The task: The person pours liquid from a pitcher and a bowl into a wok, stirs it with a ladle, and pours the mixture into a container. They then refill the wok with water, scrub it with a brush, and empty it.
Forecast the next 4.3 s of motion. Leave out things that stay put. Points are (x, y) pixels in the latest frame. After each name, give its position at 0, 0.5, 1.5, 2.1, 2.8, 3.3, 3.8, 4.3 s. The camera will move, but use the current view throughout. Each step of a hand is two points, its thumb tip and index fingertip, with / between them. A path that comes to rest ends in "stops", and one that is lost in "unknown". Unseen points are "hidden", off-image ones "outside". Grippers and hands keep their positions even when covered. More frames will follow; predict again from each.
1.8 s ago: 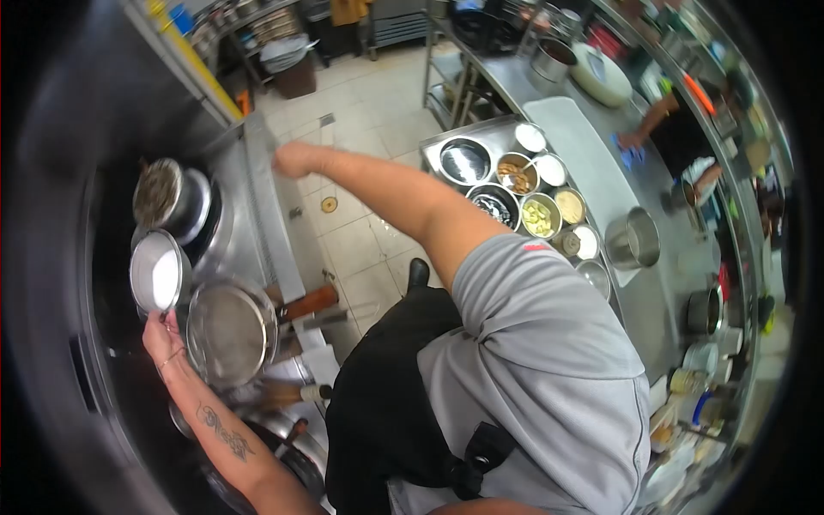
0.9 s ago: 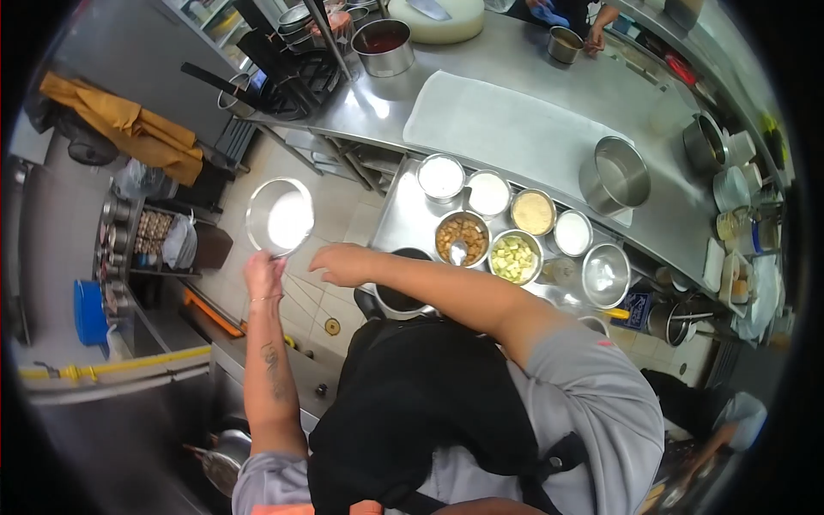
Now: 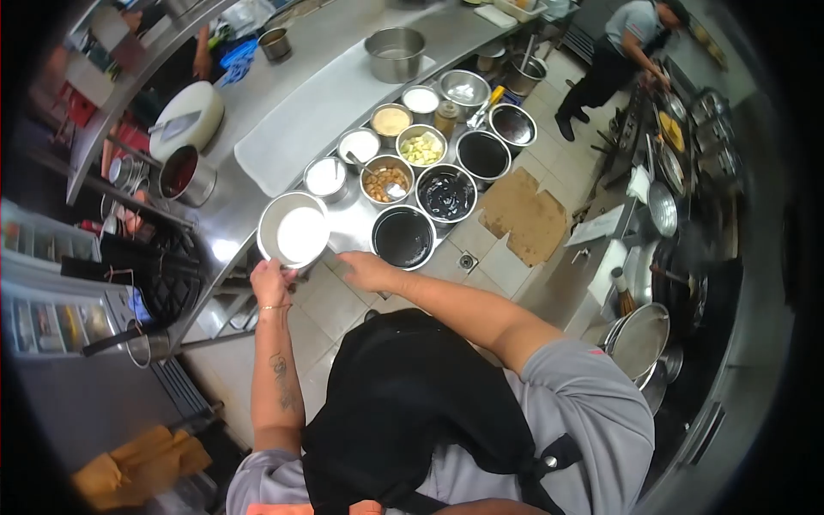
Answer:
steel bowl of white slurry: (294, 230) (271, 232) (264, 253) (268, 236) (266, 233) (266, 238) (269, 239) (316, 227)
left hand: (278, 254)/(282, 254) (241, 251)/(245, 253) (241, 263)/(242, 267) (241, 250)/(243, 251) (235, 249)/(239, 249) (234, 253)/(238, 252) (235, 253)/(239, 252) (273, 235)/(276, 239)
right hand: (346, 274)/(337, 255) (491, 269)/(494, 268) (414, 108)/(416, 106) (385, 134)/(387, 128) (343, 184)/(342, 172) (344, 180)/(343, 170) (330, 211)/(333, 197) (382, 215)/(382, 197)

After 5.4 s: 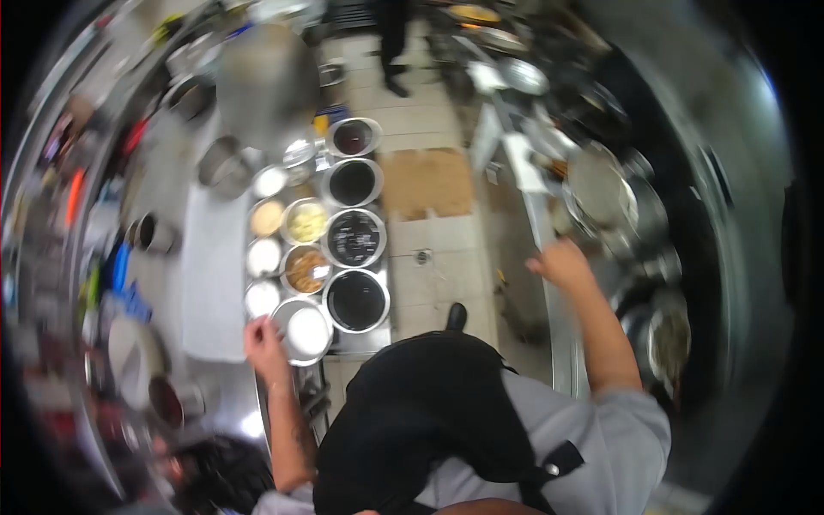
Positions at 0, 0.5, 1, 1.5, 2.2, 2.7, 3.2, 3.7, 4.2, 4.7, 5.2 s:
translucent plastic pitcher: hidden hidden (166, 134) (166, 134) (166, 134) (166, 134) (217, 108) (324, 74) (529, 33) (618, 102) (617, 112)
left hand: (269, 317)/(270, 318) (650, 187)/(658, 183) (390, 28)/(394, 21) (311, 37)/(320, 52) (308, 38)/(320, 41) (288, 61)/(300, 63) (317, 53)/(330, 51) (367, 12)/(386, 7) (491, 17)/(495, 17) (523, 28)/(535, 19) (525, 29)/(536, 22)
right hand: (533, 265)/(548, 260) (587, 201)/(581, 186) (531, 73)/(521, 59) outside (371, 48)/(370, 50) (277, 71)/(275, 75) (158, 148)/(153, 144) (325, 18)/(315, 19) (498, 6)/(508, 7) (614, 120)/(617, 121) (606, 121)/(620, 124)

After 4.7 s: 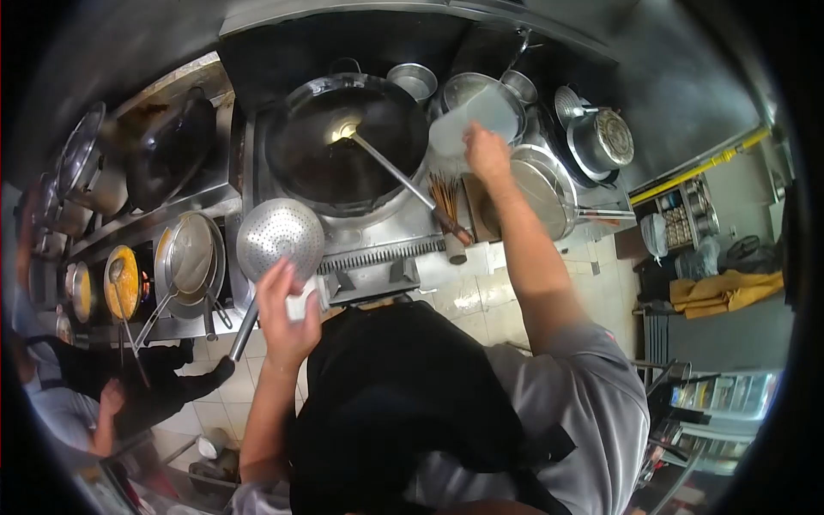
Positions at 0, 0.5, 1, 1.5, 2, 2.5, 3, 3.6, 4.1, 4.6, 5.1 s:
translucent plastic pitcher: (471, 126) (459, 134) (456, 142) stops
long metal ladle with wooden handle: (399, 176) (399, 176) (405, 131) (412, 182) (418, 191) (422, 149) (394, 169) (389, 147) (402, 122) (369, 188) (406, 140)
left hand: (309, 290)/(292, 261) (276, 269)/(254, 239) (356, 246)/(358, 202) (351, 244)/(355, 203) (353, 245)/(354, 203) (352, 246)/(354, 202) (349, 244)/(352, 203) (348, 245)/(350, 204) (347, 245)/(351, 204) stops
right hand: (472, 139)/(470, 133) (443, 143)/(452, 121) (437, 181)/(435, 144) (428, 202)/(419, 192) (441, 212)/(431, 198) (450, 211)/(447, 166) (399, 201)/(402, 179) (408, 194)/(406, 160) (432, 159)/(418, 127) (380, 204)/(376, 186) (442, 192)/(430, 152)

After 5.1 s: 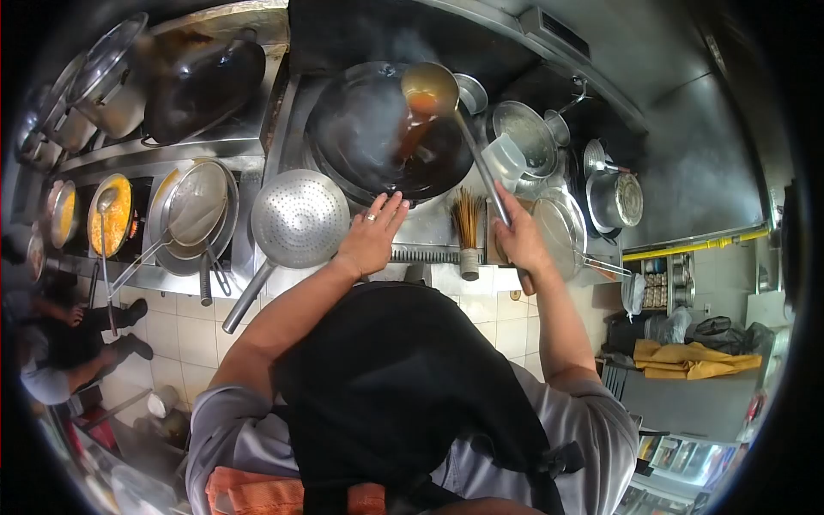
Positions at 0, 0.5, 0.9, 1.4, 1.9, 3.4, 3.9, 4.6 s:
steel bowl of white slurry: hidden hidden hidden hidden hidden (559, 449) (610, 413) (331, 212)
long metal ladle with wooden handle: (478, 157) (451, 178) (464, 195) (477, 191) (431, 162) hidden (422, 189) (422, 189)
left hand: (384, 235)/(403, 202) (384, 233)/(404, 201) (387, 233)/(406, 200) (390, 240)/(406, 201) (392, 239)/(415, 204) (390, 225)/(399, 201) (409, 240)/(428, 209) (247, 233)/(245, 219)
right hand: (500, 217)/(501, 177) (460, 207)/(463, 179) (489, 220)/(475, 201) (494, 245)/(494, 212) (463, 225)/(458, 199) (565, 455)/(566, 455) (618, 421)/(616, 419) (374, 204)/(373, 199)

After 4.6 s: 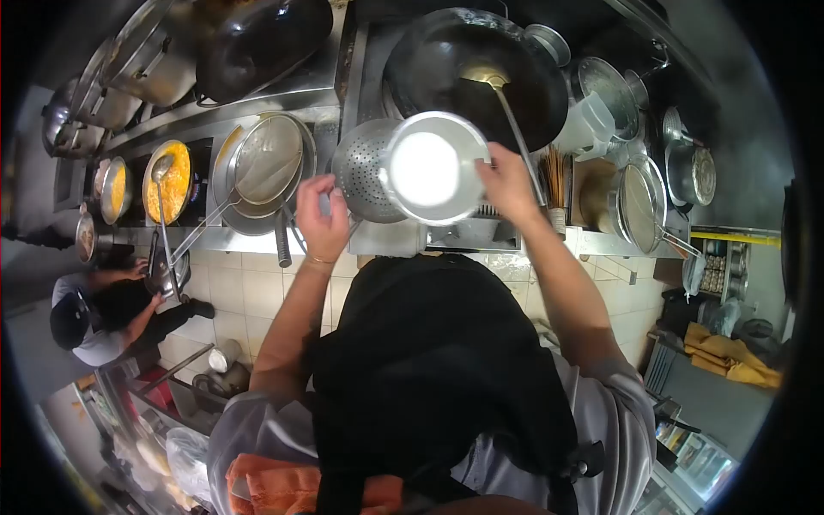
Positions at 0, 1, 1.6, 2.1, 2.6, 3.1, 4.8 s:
steel bowl of white slurry: (435, 167) (381, 167) (383, 167) (390, 167) stops
long metal ladle with wooden handle: (518, 135) (518, 135) (518, 135) (518, 135) (518, 135) (518, 135) (521, 156)
left hand: (336, 191)/(334, 176) (405, 168)/(403, 167) (409, 171)/(402, 170) (405, 175)/(395, 170) (401, 175)/(396, 159) (551, 132)/(553, 113) (371, 179)/(363, 173)
right hand: (478, 160)/(476, 154) (413, 164)/(415, 160) (416, 163)/(416, 160) (448, 173)/(452, 136) (617, 210)/(635, 190) (628, 115)/(626, 100) (520, 190)/(521, 174)

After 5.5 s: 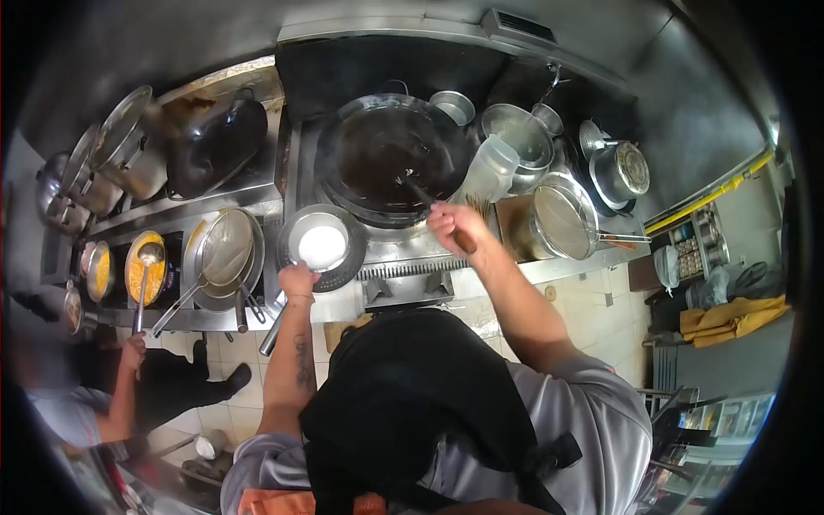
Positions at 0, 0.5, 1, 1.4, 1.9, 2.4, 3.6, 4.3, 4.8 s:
steel bowl of white slurry: (318, 242) (309, 173) (346, 136) (356, 125) (354, 122) (353, 121) (309, 235) (319, 246) (319, 246)
long metal ladle with wooden handle: (426, 200) (424, 205) (431, 208) (432, 201) (433, 199) (429, 207) (435, 182) (432, 174) (435, 170)
left hand: (304, 261)/(305, 267) (282, 188)/(287, 197) (321, 138)/(326, 148) (335, 124)/(337, 136) (332, 121)/(332, 132) (333, 119)/(325, 124) (291, 253)/(295, 255) (321, 281)/(322, 284) (299, 280)/(300, 279)
right hand: (434, 207)/(430, 200) (434, 219)/(429, 203) (438, 223)/(441, 200) (440, 233)/(445, 203) (441, 228)/(447, 201) (438, 231)/(440, 210) (444, 191)/(434, 182) (431, 206)/(431, 176) (434, 202)/(432, 180)

